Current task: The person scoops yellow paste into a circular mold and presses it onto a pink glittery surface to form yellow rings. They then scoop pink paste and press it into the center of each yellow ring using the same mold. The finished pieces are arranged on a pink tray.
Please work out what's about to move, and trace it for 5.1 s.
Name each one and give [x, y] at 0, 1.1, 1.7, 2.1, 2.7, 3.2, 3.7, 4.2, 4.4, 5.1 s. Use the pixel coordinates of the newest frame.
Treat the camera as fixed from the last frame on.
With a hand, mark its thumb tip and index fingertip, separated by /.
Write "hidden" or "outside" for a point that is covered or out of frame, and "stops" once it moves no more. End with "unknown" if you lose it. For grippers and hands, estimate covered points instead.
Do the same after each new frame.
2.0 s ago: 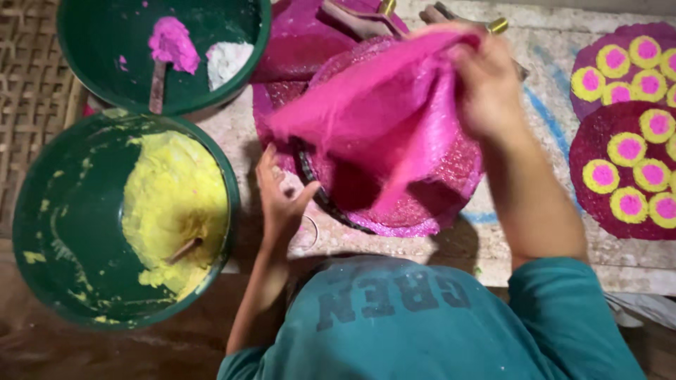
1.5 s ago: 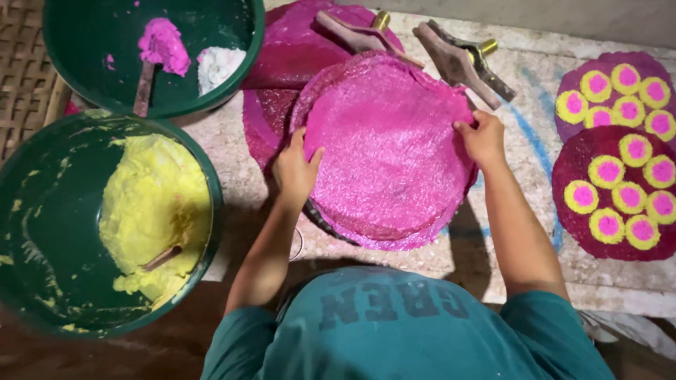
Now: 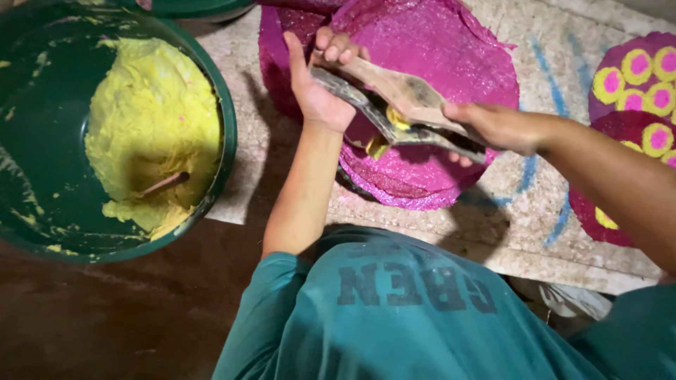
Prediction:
wooden press half with brass barrel: [391, 125] [352, 118] [514, 113] [518, 126] [520, 116] [349, 201] outside outside outside outside
wooden press half with white plunger: [407, 95] [366, 106] [548, 107] [556, 113] [568, 106] [386, 238] outside hidden outside outside
thin white ring mold: [318, 207] [318, 207] [357, 128] [358, 125] [380, 69] [359, 45] stops
wooden spatula for yellow paste: [164, 185] [164, 185] [164, 185] [164, 185] [164, 185] [164, 185] [164, 185] [140, 171] [130, 166] [120, 149]
left hand: [281, 38]/[320, 50] [262, 39]/[290, 60] [367, 155]/[340, 91] [368, 149]/[342, 91] [422, 110]/[409, 18] [362, 222]/[368, 168] [219, 309]/[243, 282] [14, 294]/[50, 236] outside outside
right hand: [446, 110]/[441, 150] [401, 113]/[404, 129] [563, 157]/[503, 161] [560, 172]/[505, 167] [552, 158]/[490, 167] [405, 223]/[399, 198] [281, 366]/[289, 322] outside [103, 193]/[88, 155] [74, 175]/[84, 172]

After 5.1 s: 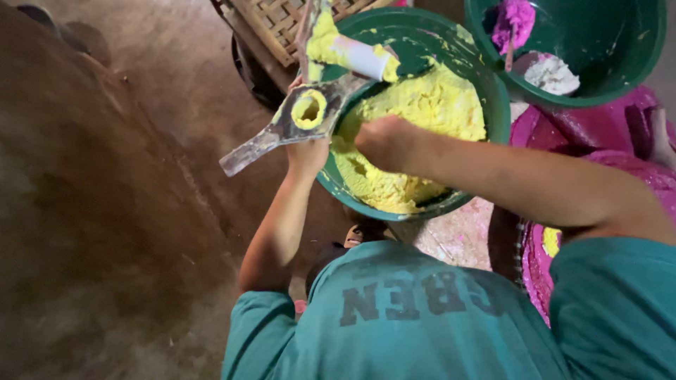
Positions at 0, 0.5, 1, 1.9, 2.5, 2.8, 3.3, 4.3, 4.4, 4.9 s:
wooden press half with brass barrel: [307, 111] [365, 123] [392, 152] [385, 101] [401, 148] [401, 165] [407, 167] [360, 78] [337, 75] [515, 216]
wooden press half with white plunger: [333, 47] [407, 61] [459, 93] [407, 34] [466, 79] [475, 115] [482, 118] [373, 15] [362, 2] outside
wooden spatula for yellow paste: [430, 160] [461, 154] [460, 157] [434, 155] [481, 149] [483, 170] [477, 177] [421, 151] [426, 162] [420, 174]
left hand: [337, 106]/[321, 86] [386, 129]/[381, 92] [415, 160]/[418, 114] [394, 107]/[385, 66] [422, 152]/[418, 115] [425, 172]/[431, 135] [428, 173]/[430, 127] [368, 95]/[342, 50] [363, 86]/[353, 62] [527, 255]/[547, 226]
right hand: [373, 148]/[377, 150] [518, 167]/[492, 157] [495, 185]/[479, 162] [472, 182]/[463, 170] [543, 162]/[529, 145] [469, 190]/[467, 175] [461, 193]/[457, 180] [450, 178]/[440, 159] [454, 181]/[441, 159] outside

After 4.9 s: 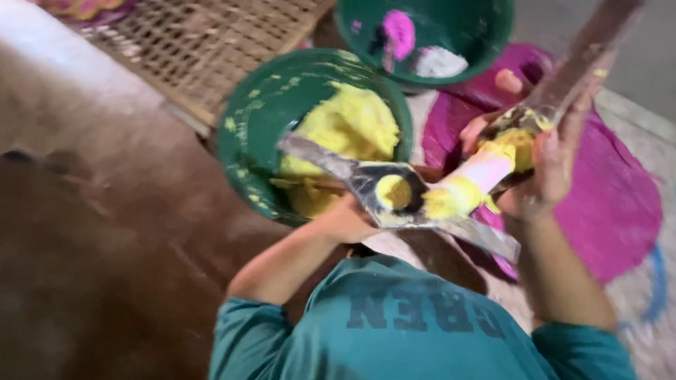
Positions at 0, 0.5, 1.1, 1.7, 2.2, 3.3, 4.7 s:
pink mesh sheet: [586, 195] [586, 195] [548, 192] [581, 205] [575, 202] stops
round black tray stacked with pink mesh: [576, 201] [576, 201] [538, 197] [572, 209] [567, 207] stops
wooden press half with brass barrel: [392, 193] [507, 257] [641, 258] outside [662, 249] [543, 201] outside
wooden press half with white plunger: [512, 142] [586, 267] [671, 291] outside outside [572, 193] outside
thin white ring mold: [533, 157] [533, 157] [533, 157] [533, 157] [518, 213] hidden [539, 205]
left hand: [414, 222]/[420, 191] [541, 276]/[549, 260] [512, 156]/[500, 123] [499, 219]/[493, 180] [515, 228]/[525, 216] [495, 131]/[512, 130] [523, 232]/[548, 180]
right hand: [545, 140]/[587, 72] [571, 280]/[592, 265] [632, 355]/[634, 311] [658, 332]/[641, 293] [654, 320]/[633, 282] [600, 214]/[583, 258] outside

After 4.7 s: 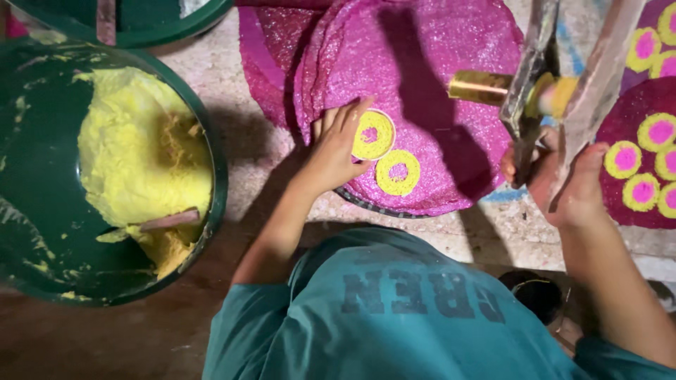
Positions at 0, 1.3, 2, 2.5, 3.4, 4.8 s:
pink mesh sheet: [417, 100] [417, 100] [417, 100] [406, 98] [433, 88] [425, 82]
round black tray stacked with pink mesh: [410, 111] [410, 111] [410, 111] [400, 106] [428, 99] [419, 91]
wooden press half with brass barrel: [523, 93] [349, 68] [351, 60] [474, 27] [550, 133] [394, 102]
wooden press half with white plunger: [581, 103] [373, 45] [373, 39] [513, 0] [594, 138] [423, 81]
thin white ring mold: [371, 134] [359, 76] [359, 76] [359, 76] [403, 134] hidden
left hand: [373, 164]/[371, 95] outside outside [322, 23]/outside [397, 166]/[382, 98] outside
right hand: [618, 152]/[520, 135] [403, 63]/[420, 102] [397, 59]/[407, 84] [540, 35]/[508, 79] [589, 192]/[525, 170] [465, 94]/[443, 135]

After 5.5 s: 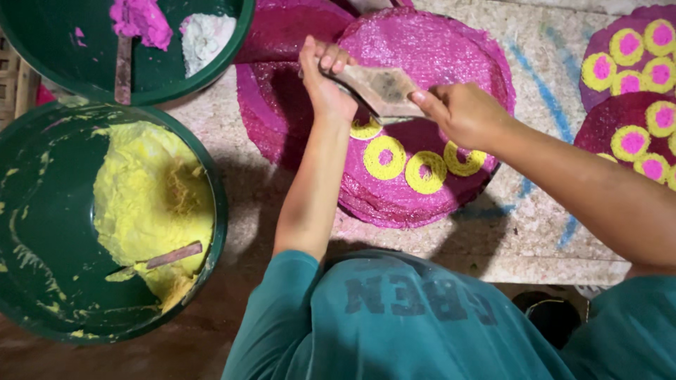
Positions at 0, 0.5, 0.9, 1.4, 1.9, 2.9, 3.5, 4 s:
wooden press half with brass barrel: [372, 106] [374, 111] [455, 75] [515, 102] [428, 217] [36, 362] outside outside
wooden press half with white plunger: [389, 87] [385, 93] [485, 62] [542, 99] [470, 204] [20, 308] outside outside
thin white ring mold: [361, 119] [361, 119] [365, 113] [368, 106] [366, 48] stops
wooden spatula for yellow paste: [171, 255] [171, 255] [171, 255] [171, 255] [171, 255] hidden [117, 265] outside
left hand: [306, 40]/[318, 59] [310, 35]/[319, 57] [373, 102]/[354, 50] [366, 136]/[359, 64] [427, 252]/[462, 179] outside/[52, 348] [24, 308]/outside [34, 369]/[22, 323]
right hand: [417, 97]/[432, 116] [412, 99]/[421, 117] [515, 87]/[497, 119] [561, 143]/[510, 153] [499, 264]/[520, 217] [73, 248]/[49, 264] [160, 252]/[139, 239] [18, 178]/outside

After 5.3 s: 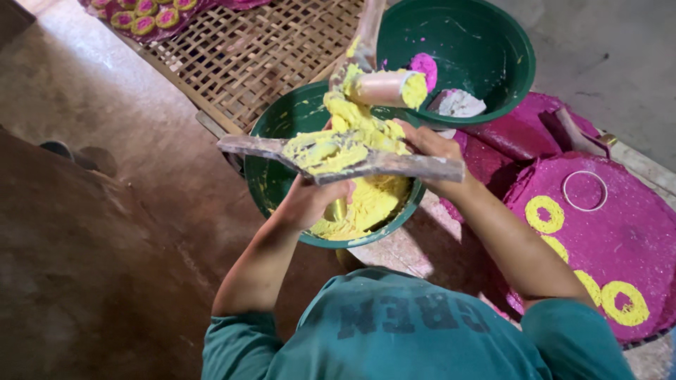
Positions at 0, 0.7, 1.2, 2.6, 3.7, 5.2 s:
wooden press half with brass barrel: [327, 156] [347, 170] [315, 157] [253, 164] [317, 187] [303, 169]
wooden press half with white plunger: [364, 84] [375, 120] [326, 100] [246, 111] [334, 128] [300, 104]
wooden spatula for yellow paste: [389, 132] [378, 160] [365, 151] [325, 172] [374, 174] [358, 173]
left hand: [348, 185]/[352, 164] [356, 167]/[344, 120] [328, 161]/[314, 134] [274, 160]/[244, 144] [331, 192]/[319, 163] [316, 171]/[304, 147]
right hand: [403, 156]/[397, 123] [402, 182]/[383, 170] [396, 180]/[389, 159] [357, 177]/[344, 169] [410, 171]/[399, 171] [381, 198]/[374, 189]

